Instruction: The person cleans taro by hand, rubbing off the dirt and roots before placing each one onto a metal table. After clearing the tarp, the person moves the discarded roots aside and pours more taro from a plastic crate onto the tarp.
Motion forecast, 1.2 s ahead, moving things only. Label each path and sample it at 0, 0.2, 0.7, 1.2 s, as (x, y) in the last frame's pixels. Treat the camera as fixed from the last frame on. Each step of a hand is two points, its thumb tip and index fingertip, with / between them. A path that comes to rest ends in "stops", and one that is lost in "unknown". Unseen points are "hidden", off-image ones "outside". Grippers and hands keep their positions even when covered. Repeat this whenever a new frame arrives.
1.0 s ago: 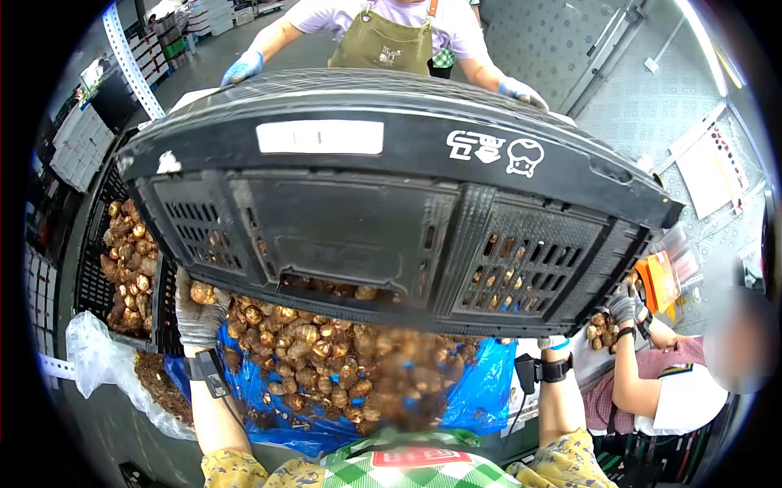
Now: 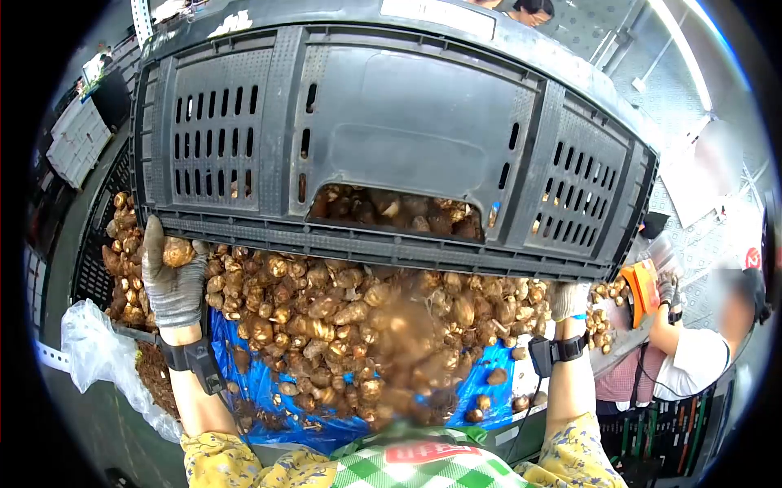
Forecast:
large black plastic crate: (391, 140) (412, 164) (448, 177) (413, 204)
small brown taro: (177, 253) (208, 276) (195, 267) (246, 317)
left hand: (169, 237)/(158, 208) (210, 267)/(181, 243) (203, 254)/(184, 230) (229, 308)/(231, 291)
right hand: (554, 265)/(561, 243) (554, 268)/(558, 251) (591, 248)/(570, 234) (579, 265)/(559, 250)

